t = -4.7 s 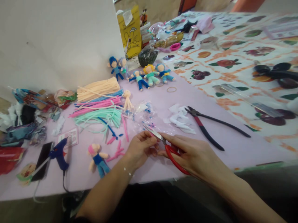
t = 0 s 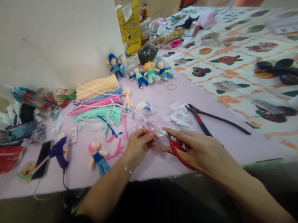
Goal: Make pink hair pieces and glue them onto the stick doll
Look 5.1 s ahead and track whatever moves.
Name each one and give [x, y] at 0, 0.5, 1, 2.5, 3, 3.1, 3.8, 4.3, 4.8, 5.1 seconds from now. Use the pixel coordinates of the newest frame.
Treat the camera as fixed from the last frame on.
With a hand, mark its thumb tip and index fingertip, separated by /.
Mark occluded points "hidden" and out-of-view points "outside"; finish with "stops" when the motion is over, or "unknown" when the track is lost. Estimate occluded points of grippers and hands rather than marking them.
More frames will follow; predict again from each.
short pink pipe cleaner piece: [151, 131] [152, 132] [152, 131] [110, 138] [110, 138] [110, 138] hidden hidden hidden hidden
short pink pipe cleaner piece: hidden hidden hidden hidden hidden hidden hidden hidden [118, 143] [121, 137]
left hand: [157, 131]/[150, 136] [159, 132]/[149, 136] [158, 132]/[150, 137] [106, 143]/[109, 146] [106, 143]/[109, 146] [107, 143]/[109, 145] [114, 147]/[115, 150] [107, 146]/[111, 147] [115, 149]/[117, 151] [121, 137]/[121, 140]

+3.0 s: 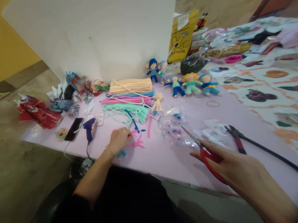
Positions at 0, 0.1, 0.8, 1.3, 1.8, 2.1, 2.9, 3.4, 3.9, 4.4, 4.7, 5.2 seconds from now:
short pink pipe cleaner piece: hidden hidden hidden hidden [142, 138] [147, 134] [184, 135] [185, 139] [184, 139] [184, 138] [184, 137] [182, 136]
left hand: [130, 136]/[131, 139] [130, 135]/[131, 138] [136, 141]/[136, 144] [131, 137]/[134, 140] [138, 143]/[140, 145] [147, 134]/[146, 136] [194, 137]/[182, 138] [195, 141]/[185, 142] [194, 142]/[184, 142] [193, 140]/[181, 140] [195, 141]/[180, 141] [191, 140]/[179, 140]
right hand: [197, 149]/[197, 143] [196, 148]/[197, 142] [195, 148]/[195, 143] [197, 149]/[195, 143] [197, 149]/[194, 141] [198, 146]/[196, 141] [194, 150]/[192, 138] [193, 150]/[189, 138] [194, 150]/[188, 139] [194, 150]/[187, 140] [192, 150]/[186, 141] [192, 151]/[189, 140]

